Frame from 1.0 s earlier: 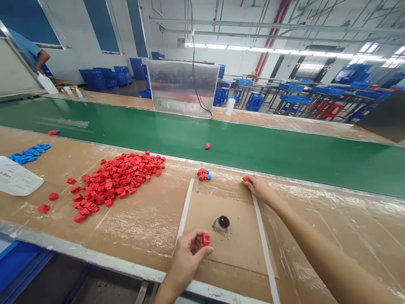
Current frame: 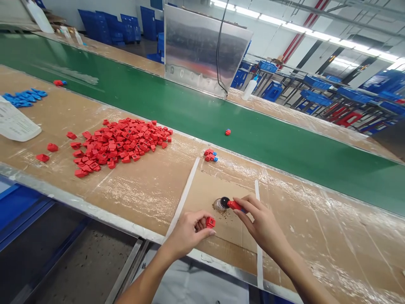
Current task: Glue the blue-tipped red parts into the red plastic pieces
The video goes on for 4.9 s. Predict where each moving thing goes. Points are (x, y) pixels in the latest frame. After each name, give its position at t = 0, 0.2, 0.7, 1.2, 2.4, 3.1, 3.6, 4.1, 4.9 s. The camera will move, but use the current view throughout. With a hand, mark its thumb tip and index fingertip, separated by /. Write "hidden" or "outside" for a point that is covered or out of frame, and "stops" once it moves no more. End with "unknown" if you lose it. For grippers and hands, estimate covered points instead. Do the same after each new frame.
blue-tipped red part: (235, 205) (234, 205) (232, 203) (218, 220) (217, 233) hidden hidden hidden hidden
red plastic socket piece: hidden hidden hidden hidden hidden hidden (138, 165) (137, 176) (190, 206)
blue-tipped red part: (228, 133) (228, 133) (228, 133) (228, 133) (228, 133) (228, 133) (228, 133) (271, 134) (283, 220)
left hand: (215, 231)/(214, 226) (215, 232)/(214, 226) (212, 230)/(213, 223) (213, 231)/(215, 226) (212, 229)/(212, 223) (139, 153)/(131, 156) (145, 163)/(137, 163) (146, 176)/(137, 176) (194, 211)/(193, 204)
right hand: (237, 209)/(232, 201) (236, 208)/(231, 201) (234, 208)/(229, 199) (223, 225)/(217, 217) (216, 229)/(212, 227) unknown

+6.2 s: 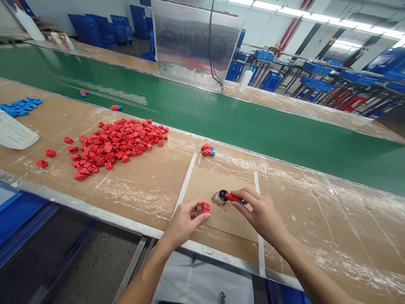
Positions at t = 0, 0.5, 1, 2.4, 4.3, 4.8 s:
red plastic socket piece: (206, 207) (207, 209) (207, 210) (207, 217) hidden hidden
blue-tipped red part: (234, 198) (236, 196) (237, 198) (212, 216) hidden hidden
red plastic socket piece: hidden hidden hidden hidden (111, 171) (119, 180)
left hand: (210, 214)/(210, 208) (210, 217)/(211, 210) (210, 217)/(211, 211) (209, 224)/(215, 219) (116, 174)/(109, 174) (120, 182)/(122, 179)
right hand: (235, 201)/(231, 196) (236, 198)/(233, 193) (239, 200)/(236, 195) (218, 220)/(212, 218) unknown

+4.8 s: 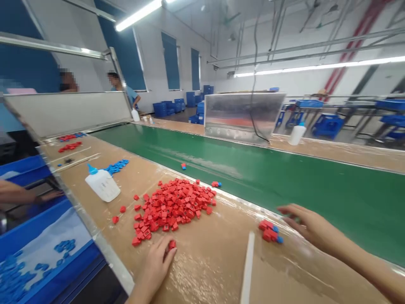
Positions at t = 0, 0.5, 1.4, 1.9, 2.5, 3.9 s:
red plastic socket piece: (172, 244) (168, 248) outside outside outside outside
blue-tipped red part: (216, 184) (219, 192) hidden outside outside hidden
left hand: (173, 247)/(175, 242) (171, 253)/(171, 248) outside outside outside outside
right hand: (282, 215)/(278, 211) (222, 191)/(223, 195) outside outside outside outside

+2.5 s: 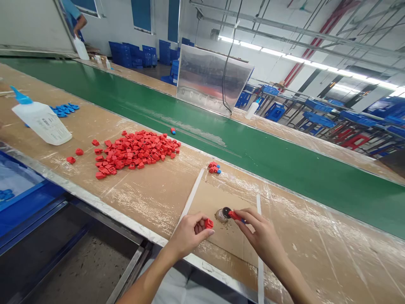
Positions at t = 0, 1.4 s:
blue-tipped red part: (236, 216) (215, 226)
right hand: (238, 219)/(233, 214) (221, 233)/(217, 226)

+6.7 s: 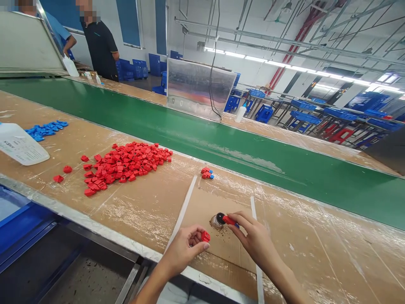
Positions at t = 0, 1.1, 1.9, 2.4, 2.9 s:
red plastic socket piece: (206, 237) (205, 237) (206, 239) (205, 246) (207, 238)
blue-tipped red part: (230, 221) (218, 232) (214, 238) (210, 247) (215, 239)
left hand: (210, 244)/(208, 240) (207, 245)/(210, 237) (208, 249)/(212, 241) (205, 254)/(209, 255) (208, 245)/(210, 233)
right hand: (231, 224)/(227, 218) (220, 238)/(216, 228) (215, 244)/(212, 242) (216, 250)/(209, 251) (216, 240)/(211, 237)

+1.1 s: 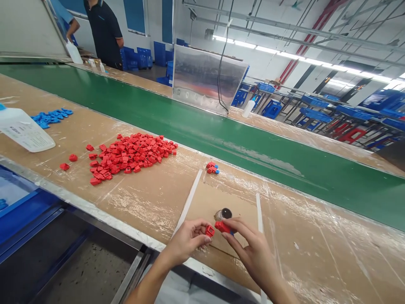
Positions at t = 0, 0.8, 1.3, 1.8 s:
red plastic socket piece: (209, 231) (210, 232) (209, 240) (211, 232)
blue-tipped red part: (223, 227) (219, 233) (214, 241) (219, 233)
left hand: (211, 239)/(214, 231) (212, 242)/(216, 235) (209, 247)/(212, 249) (212, 239)/(214, 227)
right hand: (226, 233)/(221, 223) (220, 239)/(217, 236) (220, 244)/(213, 245) (221, 234)/(215, 232)

